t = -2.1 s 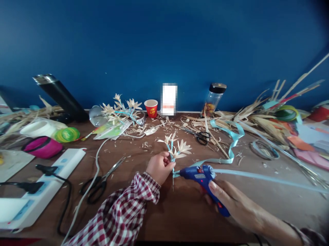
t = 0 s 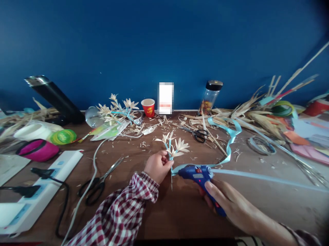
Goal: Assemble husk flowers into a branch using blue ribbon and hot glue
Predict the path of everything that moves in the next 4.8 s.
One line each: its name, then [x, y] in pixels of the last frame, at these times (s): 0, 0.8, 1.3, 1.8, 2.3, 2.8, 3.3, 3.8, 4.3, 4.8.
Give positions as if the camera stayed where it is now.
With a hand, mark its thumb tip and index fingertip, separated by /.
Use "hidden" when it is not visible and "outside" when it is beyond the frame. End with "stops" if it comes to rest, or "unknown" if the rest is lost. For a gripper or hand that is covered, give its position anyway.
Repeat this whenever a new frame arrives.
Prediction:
blue hot glue gun: [200, 177] [197, 175] [199, 179] [202, 175] [204, 172] [207, 175] [207, 177] [204, 172] [210, 174] [203, 179]
right hand: [206, 183]/[205, 198] [203, 180]/[202, 196] [205, 186]/[207, 204] [206, 180]/[206, 198] [208, 178]/[211, 197] [210, 181]/[214, 202] [212, 185]/[212, 202] [208, 177]/[210, 197] [214, 182]/[212, 199] [206, 188]/[209, 205]

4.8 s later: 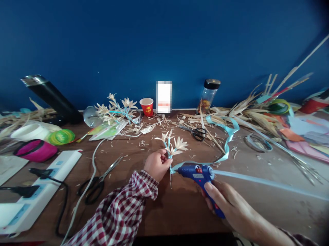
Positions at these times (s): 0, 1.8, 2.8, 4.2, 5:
blue hot glue gun: [201, 176] hidden [262, 151] stops
left hand: [172, 159]/[170, 158] [171, 159]/[168, 157] [173, 154]/[168, 153] [179, 162]/[175, 162] [179, 158]/[173, 158]

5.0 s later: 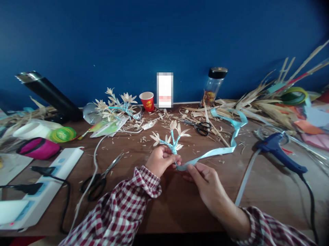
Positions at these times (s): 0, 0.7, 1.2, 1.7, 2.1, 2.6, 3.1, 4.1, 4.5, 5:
husk flower branch: [174, 148] [174, 148] [175, 146] [175, 139] [177, 138] [177, 140] [177, 143] [177, 145] stops
light blue ribbon: [233, 144] [233, 145] [233, 145] [238, 150] [239, 149] [237, 147] stops
left hand: [182, 154]/[175, 155] [181, 158]/[171, 154] [184, 156]/[168, 155] [181, 150]/[173, 154] [184, 153]/[184, 153] [183, 155]/[182, 155] [185, 157]/[183, 159] [187, 160]/[179, 158] [186, 161]/[178, 158] [188, 163]/[179, 160]
right hand: [187, 165]/[180, 170] [189, 168]/[187, 176] [188, 168]/[184, 171] [182, 169]/[184, 166] [184, 170]/[183, 166] [189, 161]/[184, 164] [190, 165]/[183, 167] [188, 167]/[185, 173] [184, 171]/[185, 170] [182, 170]/[187, 166]

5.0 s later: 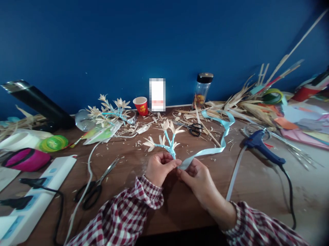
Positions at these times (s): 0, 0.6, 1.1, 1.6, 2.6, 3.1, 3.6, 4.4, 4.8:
husk flower branch: [170, 148] [168, 146] [168, 147] [173, 144] [172, 144] [173, 145] [165, 149] [157, 142] [164, 143]
light blue ribbon: [223, 144] [223, 143] [223, 144] [224, 144] [224, 144] [225, 144] [225, 139] [216, 139] [226, 140]
left hand: [182, 163]/[174, 161] [178, 157]/[173, 158] [180, 159]/[173, 160] [183, 160]/[180, 156] [180, 161]/[178, 157] [180, 161]/[178, 157] [172, 165]/[168, 162] [166, 155]/[160, 154] [173, 159]/[167, 160]
right hand: [176, 170]/[181, 166] [180, 165]/[180, 169] [177, 172]/[181, 174] [181, 167]/[184, 168] [185, 164]/[186, 164] [185, 162]/[186, 159] [212, 141]/[211, 141] [212, 144]/[210, 147] [171, 163]/[170, 164]

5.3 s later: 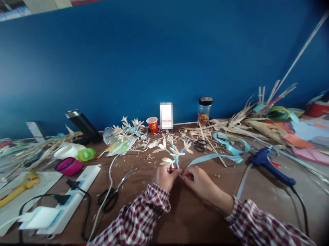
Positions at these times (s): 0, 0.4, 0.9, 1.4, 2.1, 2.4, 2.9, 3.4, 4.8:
blue hot glue gun: [263, 159] [263, 159] [263, 159] [263, 159] [263, 159] [263, 159] [263, 159] [263, 159] [300, 144]
light blue ribbon: [226, 156] [230, 155] [230, 155] [229, 154] [224, 153] [220, 155] [216, 163] hidden [217, 162]
left hand: [182, 169]/[179, 170] [181, 163]/[177, 168] [180, 164]/[176, 164] [181, 166]/[177, 165] [179, 169]/[175, 169] [178, 168]/[175, 169] [176, 167]/[170, 160] [177, 184]/[179, 182] [178, 185]/[179, 181]
right hand: [184, 177]/[184, 181] [186, 170]/[186, 171] [187, 170]/[190, 169] [189, 167]/[180, 164] [201, 168]/[202, 171] [193, 169]/[189, 169] [188, 182]/[182, 177] unknown

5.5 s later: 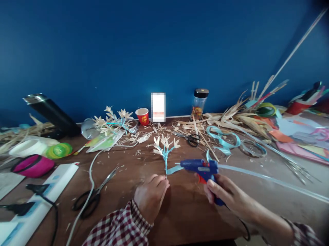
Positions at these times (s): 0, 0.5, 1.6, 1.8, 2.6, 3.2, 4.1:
blue hot glue gun: [205, 170] hidden [187, 174] [192, 171] [185, 171] [188, 171] [188, 168]

